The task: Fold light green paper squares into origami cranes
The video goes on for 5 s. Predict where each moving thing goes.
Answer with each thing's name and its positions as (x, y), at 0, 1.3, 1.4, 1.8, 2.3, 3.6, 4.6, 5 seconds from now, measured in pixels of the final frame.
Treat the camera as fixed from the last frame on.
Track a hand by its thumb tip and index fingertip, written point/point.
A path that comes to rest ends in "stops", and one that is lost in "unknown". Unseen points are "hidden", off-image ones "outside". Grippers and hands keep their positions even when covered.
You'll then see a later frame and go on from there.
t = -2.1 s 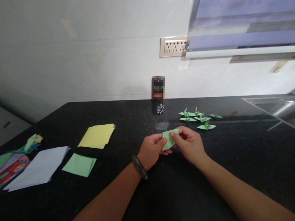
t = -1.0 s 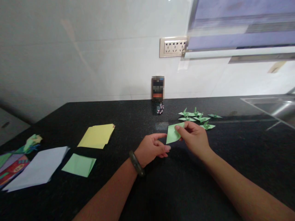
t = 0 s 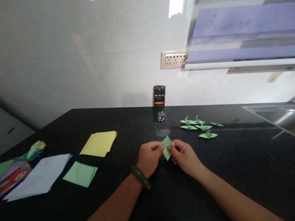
light green folded origami paper: (166, 148) (160, 141) (164, 145) (164, 147) (166, 148) (162, 148) (162, 148) (160, 146)
left hand: (166, 145)/(168, 146) (160, 141)/(160, 143) (164, 142)/(164, 146) (165, 144)/(166, 148) (167, 145)/(170, 150) (161, 141)/(163, 146) (163, 141)/(163, 147) (160, 140)/(161, 144)
right hand: (167, 146)/(170, 152) (167, 149)/(169, 152) (170, 142)/(170, 146) (167, 144)/(167, 147) (167, 144)/(170, 149) (164, 147)/(169, 156) (166, 156)/(170, 160) (164, 151)/(167, 158)

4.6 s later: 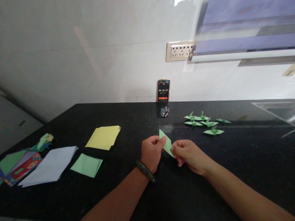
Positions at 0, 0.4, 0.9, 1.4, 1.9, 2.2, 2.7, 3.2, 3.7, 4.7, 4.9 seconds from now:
light green folded origami paper: (166, 143) (164, 141) (163, 140) (164, 140) (168, 142) (168, 140) (165, 140) (166, 152) (176, 145) (173, 143) (173, 141)
left hand: (168, 136)/(168, 142) (164, 135)/(165, 139) (162, 133)/(163, 137) (164, 135)/(165, 139) (169, 139)/(172, 146) (169, 139)/(170, 146) (164, 133)/(166, 141) (174, 141)/(178, 151) (181, 148)/(182, 144) (176, 143)/(178, 138) (175, 142)/(177, 138)
right hand: (170, 151)/(175, 155) (169, 146)/(171, 153) (171, 152)/(171, 153) (163, 151)/(169, 156) (166, 146)/(169, 154) (166, 148)/(168, 155) (166, 149)/(173, 159) (170, 144)/(166, 140) (178, 134)/(180, 140) (178, 138)/(175, 131) (179, 136)/(176, 130)

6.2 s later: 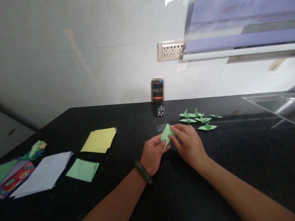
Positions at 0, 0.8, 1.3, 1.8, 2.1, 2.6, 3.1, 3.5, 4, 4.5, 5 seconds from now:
light green folded origami paper: (167, 135) (166, 135) (167, 134) (170, 135) (169, 135) (166, 137) (169, 139) (171, 140) (170, 142) (167, 142) (161, 137)
left hand: (168, 140)/(170, 132) (168, 140)/(169, 131) (167, 139)/(170, 134) (171, 142)/(174, 137) (169, 140)/(172, 136) (160, 134)/(166, 134) (164, 137)/(169, 136) (165, 137)/(172, 138) (169, 140)/(174, 141) (168, 139)/(171, 138) (161, 134)/(166, 135)
right hand: (171, 135)/(169, 128) (173, 134)/(173, 136) (172, 138)/(168, 138) (169, 138)/(166, 138) (169, 141)/(163, 139) (167, 150)/(161, 137) (170, 141)/(168, 137) (168, 138)/(169, 138) (169, 139)/(169, 141) (173, 132)/(167, 135) (166, 139)/(160, 133)

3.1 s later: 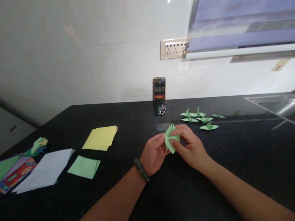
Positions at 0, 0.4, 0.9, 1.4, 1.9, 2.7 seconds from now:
light green folded origami paper: (171, 138) (173, 139) (172, 141) (169, 141) (163, 135) (166, 137)
left hand: (166, 136)/(171, 135) (167, 136)/(175, 137) (171, 138)/(176, 140) (170, 138)/(173, 136) (164, 133)/(168, 134) (168, 137)/(169, 136)
right hand: (172, 140)/(170, 136) (170, 137)/(170, 137) (171, 137)/(171, 140) (175, 131)/(169, 134) (168, 138)/(162, 132) (171, 132)/(171, 143)

